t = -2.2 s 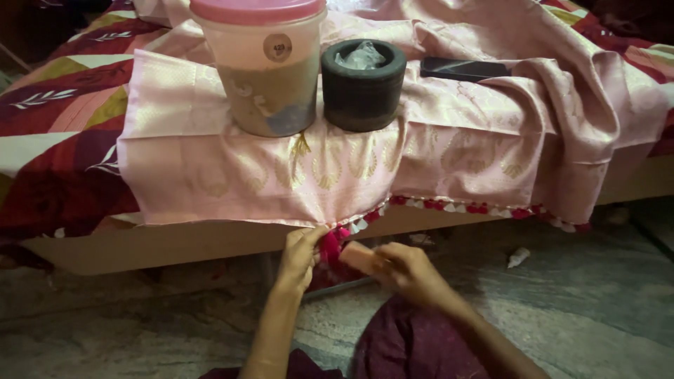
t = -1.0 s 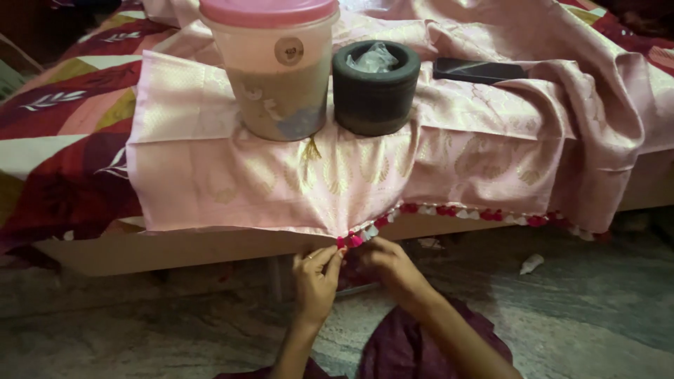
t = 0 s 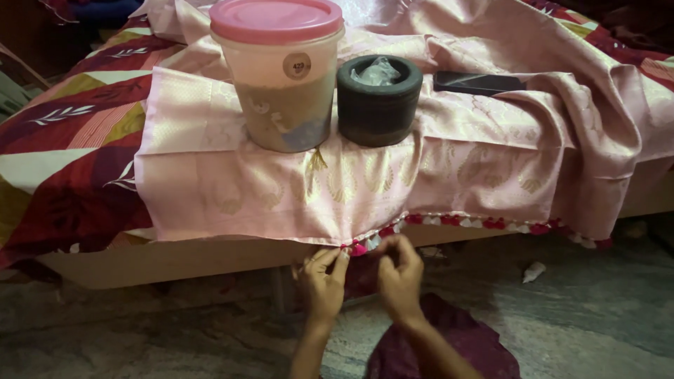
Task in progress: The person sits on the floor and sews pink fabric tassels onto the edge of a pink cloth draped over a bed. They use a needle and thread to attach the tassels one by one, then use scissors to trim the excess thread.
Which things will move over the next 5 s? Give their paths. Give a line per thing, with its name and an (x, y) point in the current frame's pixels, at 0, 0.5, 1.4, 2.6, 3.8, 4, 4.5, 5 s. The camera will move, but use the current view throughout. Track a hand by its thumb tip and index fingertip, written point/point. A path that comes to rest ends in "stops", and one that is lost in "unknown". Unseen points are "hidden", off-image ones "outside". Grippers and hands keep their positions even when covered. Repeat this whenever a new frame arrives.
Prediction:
dark pink thread tassel: (345, 252) (346, 253) (343, 251) (337, 246) stops
thin gold thread: hidden hidden (320, 168) hidden hidden hidden outside (497, 377)
left hand: (347, 251)/(347, 251) (347, 255)/(347, 252) (345, 254)/(342, 251) (339, 248)/(338, 247) stops
right hand: (378, 260)/(371, 249) (343, 160)/(337, 154) (335, 175)/(326, 179) unknown

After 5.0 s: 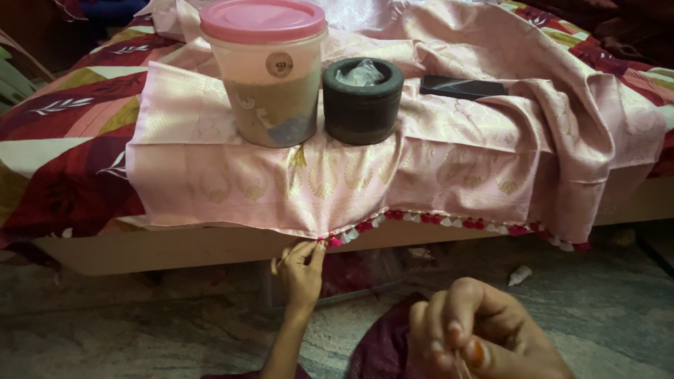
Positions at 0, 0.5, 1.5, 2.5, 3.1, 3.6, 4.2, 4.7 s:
right hand: (483, 338)/(473, 335) outside (327, 244)/(330, 236) (333, 255)/(326, 245) (315, 246)/(311, 242) (338, 255)/(333, 244) (351, 267)/(340, 250) (302, 244)/(304, 239)

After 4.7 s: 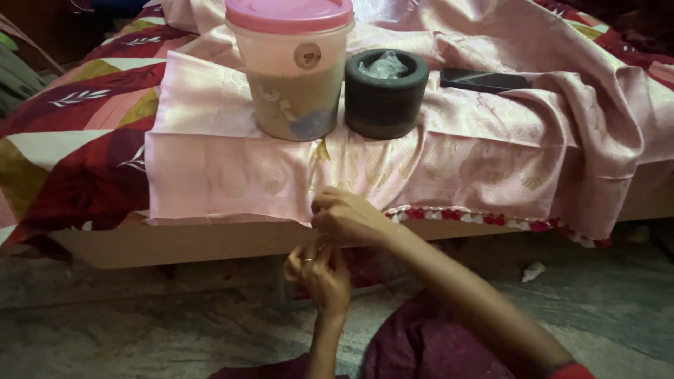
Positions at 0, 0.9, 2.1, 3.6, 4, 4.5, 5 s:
left hand: (336, 247)/(333, 239) (346, 237)/(343, 238) (341, 237)/(343, 225) (333, 232)/(336, 232) (329, 225)/(326, 226) (345, 236)/(344, 232) (346, 233)/(342, 226)
right hand: (316, 236)/(318, 230) (358, 234)/(352, 226) (352, 228)/(347, 231) (348, 239)/(346, 232) (352, 239)/(353, 238) (357, 233)/(357, 231) (355, 229)/(353, 221)

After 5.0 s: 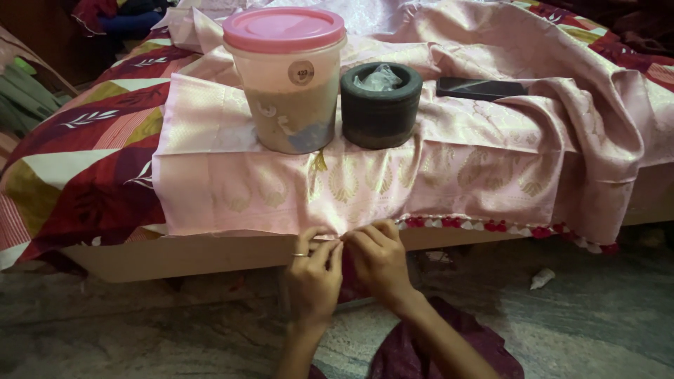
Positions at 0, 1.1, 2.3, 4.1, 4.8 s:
thin gold thread: hidden hidden (337, 226) (324, 247) (324, 250)
left hand: (341, 247)/(336, 241) (324, 235)/(324, 239) (324, 230)/(343, 230) (323, 250)/(325, 256) (319, 256)/(323, 255)
right hand: (350, 242)/(347, 235) (350, 243)/(347, 228) (353, 225)/(351, 224) unknown

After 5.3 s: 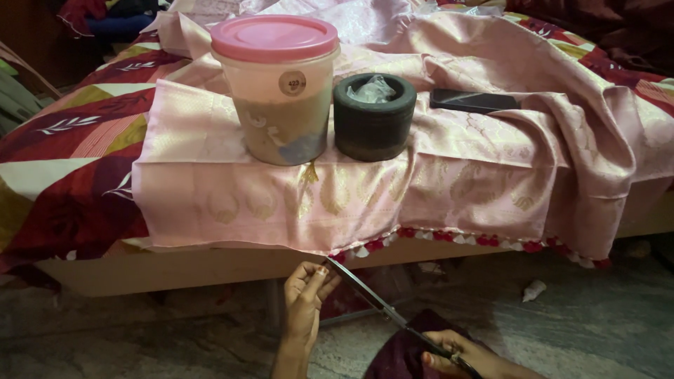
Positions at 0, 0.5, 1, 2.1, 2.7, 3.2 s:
large black-handled scissors: (392, 313) (390, 313) (417, 315) (422, 271) (414, 264) (418, 268)
dark pink thread tassel: (326, 257) (327, 256) (327, 255) (334, 262) (338, 261) (340, 259)
left hand: (322, 269)/(325, 271) (321, 270)/(325, 273) (323, 262)/(323, 251) (333, 268)/(343, 268) stops
right hand: (427, 361)/(427, 362) (422, 358)/(421, 359) (458, 365)/(453, 346) (443, 316)/(456, 286) (441, 300)/(443, 274) (445, 305)/(438, 281)

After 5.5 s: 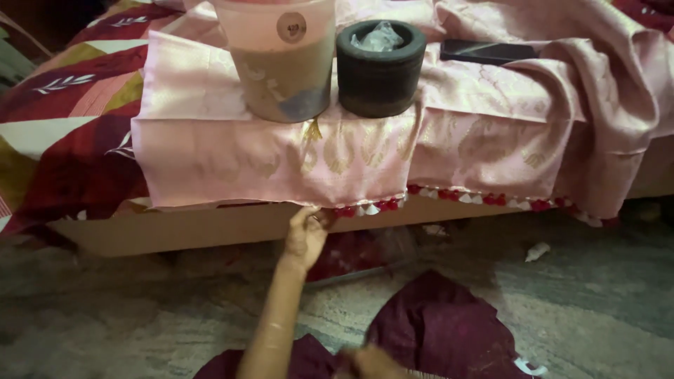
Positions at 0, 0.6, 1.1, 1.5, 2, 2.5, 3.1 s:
dark pink thread tassel: (329, 214) (343, 215) (343, 217) (335, 217) (334, 220) (352, 215) (342, 210)
left hand: (315, 207)/(323, 200) (341, 214)/(345, 212) (339, 216)/(340, 217) (348, 216)/(350, 217) (317, 212)/(339, 201) (346, 209)/(355, 207) (373, 209)/(374, 204)

